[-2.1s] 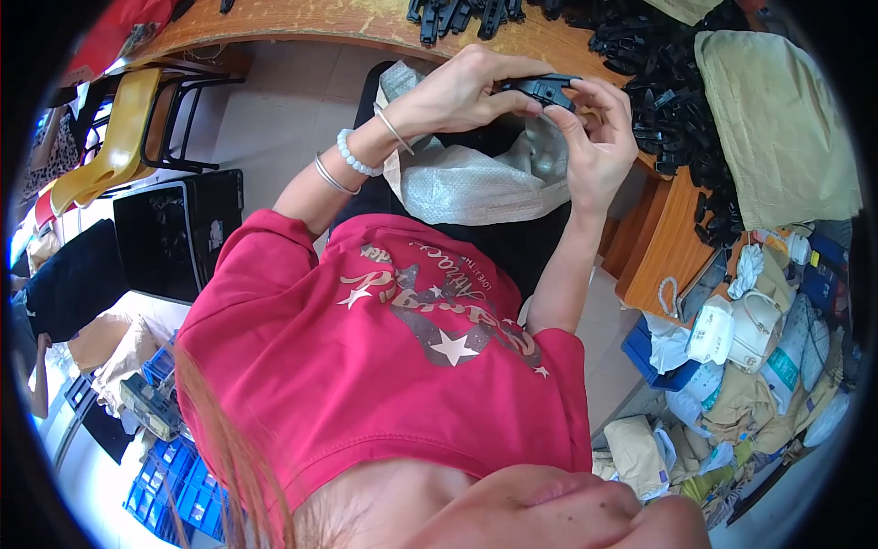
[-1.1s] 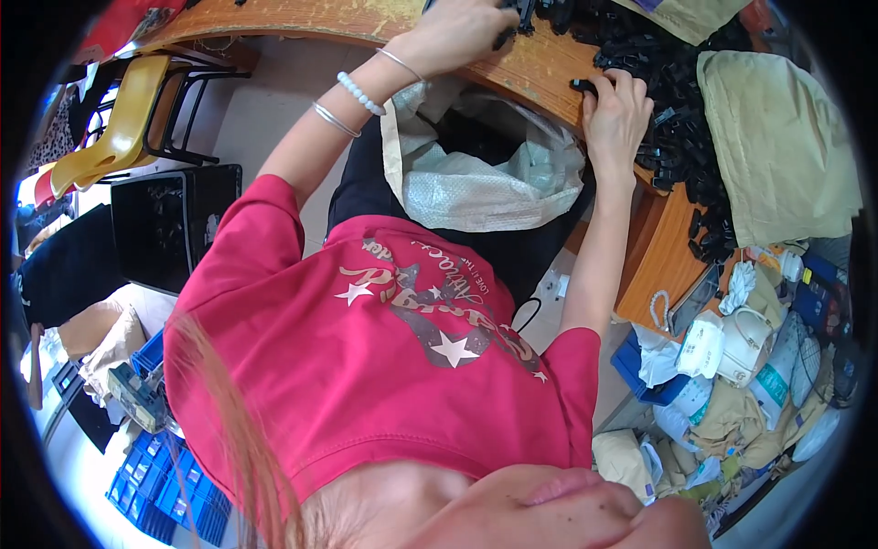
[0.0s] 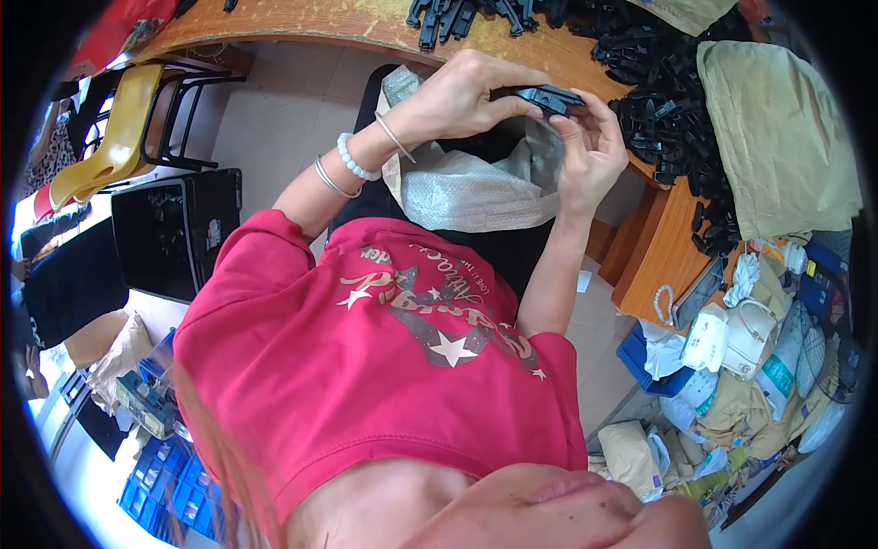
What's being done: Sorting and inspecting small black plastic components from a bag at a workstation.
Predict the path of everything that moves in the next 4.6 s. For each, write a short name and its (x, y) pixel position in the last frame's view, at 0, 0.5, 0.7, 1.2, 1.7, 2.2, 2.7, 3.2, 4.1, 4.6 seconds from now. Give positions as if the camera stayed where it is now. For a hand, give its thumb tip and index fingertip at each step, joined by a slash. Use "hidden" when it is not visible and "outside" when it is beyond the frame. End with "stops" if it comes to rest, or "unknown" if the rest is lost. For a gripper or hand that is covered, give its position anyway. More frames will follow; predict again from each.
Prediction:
short black plastic lever: hidden (623, 122) (582, 85) (604, 127) (604, 127) (604, 127) (604, 127) (604, 127) (604, 118) (555, 102)
short black plastic lever: hidden hidden hidden (640, 161) (631, 149) (627, 154) (626, 163) (548, 137) hidden hidden
long black plastic part: hidden hidden hidden (504, 27) (530, 97) (538, 115) (538, 128) (541, 125) hidden hidden
left hand: (540, 119)/(547, 83) (518, 91)/(516, 80) (516, 33)/(503, 22) (512, 41)/(491, 36) (547, 105)/(524, 102) (544, 113)/(528, 120) (547, 116)/(549, 117) (540, 154)/(551, 121) outside (458, 13)/(455, 18)
right hand: (551, 112)/(573, 90) (616, 117)/(634, 113) (600, 89)/(608, 77) (658, 180)/(665, 175) (632, 153)/(640, 146) (622, 156)/(634, 149) (617, 164)/(622, 146) (558, 144)/(572, 128) (596, 126)/(604, 116) (573, 110)/(565, 93)

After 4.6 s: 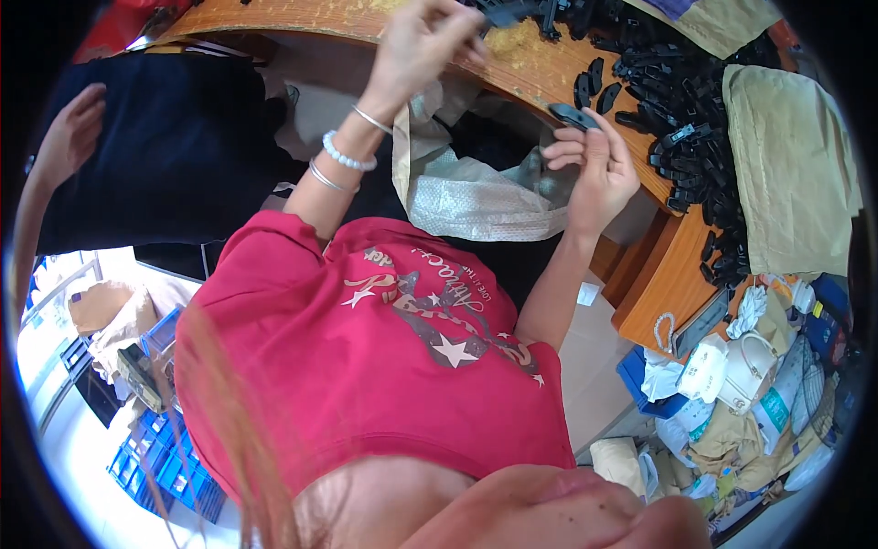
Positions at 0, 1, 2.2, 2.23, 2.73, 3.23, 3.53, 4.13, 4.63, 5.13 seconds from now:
white woven sack: (483, 196) (483, 196) (483, 196) (483, 196) (483, 196) (483, 196) (483, 196) (470, 193) (453, 194) (467, 197)
short black plastic lever: (572, 117) (548, 123) hidden hidden hidden hidden hidden hidden hidden hidden
long black plastic part: (505, 14) (518, 109) hidden hidden hidden hidden hidden hidden hidden hidden
long black plastic part: hidden hidden (560, 64) (565, 70) (579, 133) (564, 128) (570, 138) hidden hidden hidden
short black plastic lever: hidden hidden hidden hidden (609, 145) (568, 142) (561, 149) hidden hidden hidden
left hand: (477, 18)/(474, 23) (529, 112)/(536, 104) (572, 81)/(568, 57) (578, 91)/(572, 68) (594, 124)/(596, 131) (559, 156)/(575, 123) (551, 158)/(568, 126) (488, 153)/(489, 140) (502, 152)/(515, 143) (514, 165)/(519, 158)
right hand: (590, 126)/(584, 107) (585, 120)/(583, 115) (624, 112)/(637, 103) (620, 112)/(634, 103) (602, 149)/(604, 133) (570, 155)/(590, 137) (561, 158)/(585, 135) (607, 199)/(605, 189) (553, 145)/(561, 133) (582, 168)/(590, 161)

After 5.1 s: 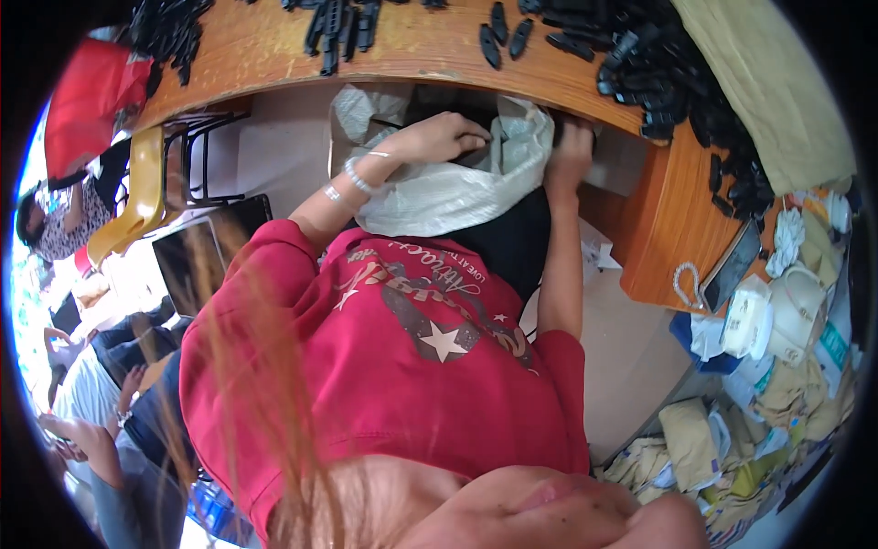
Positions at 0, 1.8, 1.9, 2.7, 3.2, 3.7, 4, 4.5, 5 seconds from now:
white woven sack: (446, 189) (377, 204) stops
black plastic clip assembly: hidden (449, 90) (421, 79) hidden hidden hidden hidden hidden hidden
long black plastic part: hidden hidden hidden (446, 21) (454, 116) (444, 124) (455, 104) (454, 114) hidden
short black plastic lever: hidden hidden hidden (494, 50) (470, 122) (464, 127) (462, 121) (466, 122) hidden
long black plastic part: hidden hidden hidden (409, 26) (410, 152) (395, 153) (395, 154) (431, 149) hidden
left hand: (480, 145)/(488, 136) (442, 106)/(456, 74) (411, 85)/(428, 67) (436, 32)/(430, 24) (444, 82)/(486, 89) (449, 110)/(465, 99) (443, 110)/(460, 98) (456, 138)/(466, 106) (397, 44)/(386, 48)
right hand: (559, 127)/(565, 116) (464, 86)/(470, 67) (458, 63)/(459, 51) (499, 70)/(501, 50) (481, 129)/(483, 103) (475, 145)/(476, 122) (474, 135)/(480, 118) (468, 131)/(485, 100) (524, 12)/(537, 7)

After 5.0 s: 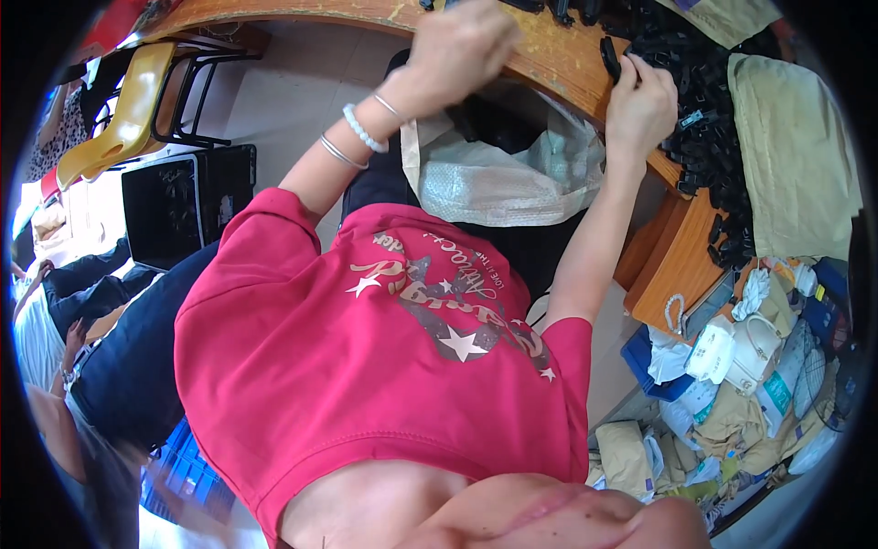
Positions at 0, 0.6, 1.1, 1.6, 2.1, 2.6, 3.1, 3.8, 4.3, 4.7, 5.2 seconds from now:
short black plastic lever: (610, 58) (606, 58) (552, 98) (557, 111) hidden hidden hidden hidden hidden hidden hidden
long black plastic part: hidden hidden (546, 55) (562, 102) hidden hidden hidden hidden hidden hidden hidden
short black plastic lever: hidden hidden (623, 78) (623, 78) (599, 67) (590, 73) (562, 80) hidden hidden hidden hidden
long black plastic part: hidden hidden hidden hidden hidden (450, 21) (558, 65) hidden hidden hidden hidden
long black plastic part: hidden hidden hidden hidden hidden hidden (450, 23) (457, 23) (531, 69) (555, 81) (559, 91)
short black plastic lever: hidden hidden hidden hidden hidden hidden hidden (657, 107) (555, 94) (554, 98) (556, 105)
left hand: (520, 39)/(504, 37) outside (544, 60)/(536, 63) (539, 120)/(564, 88) outside outside (550, 95)/(566, 57) (496, 32)/(477, 7) (533, 58)/(535, 61) (553, 111)/(562, 81) (551, 120)/(563, 87)
right hand: (621, 58)/(630, 57) (589, 70)/(594, 59) (561, 109)/(567, 91) (559, 116)/(582, 95) (613, 75)/(614, 60) (596, 81)/(605, 73) (571, 97)/(587, 81) (652, 104)/(663, 100) (569, 104)/(567, 79) (566, 106)/(570, 96) (568, 108)/(588, 90)

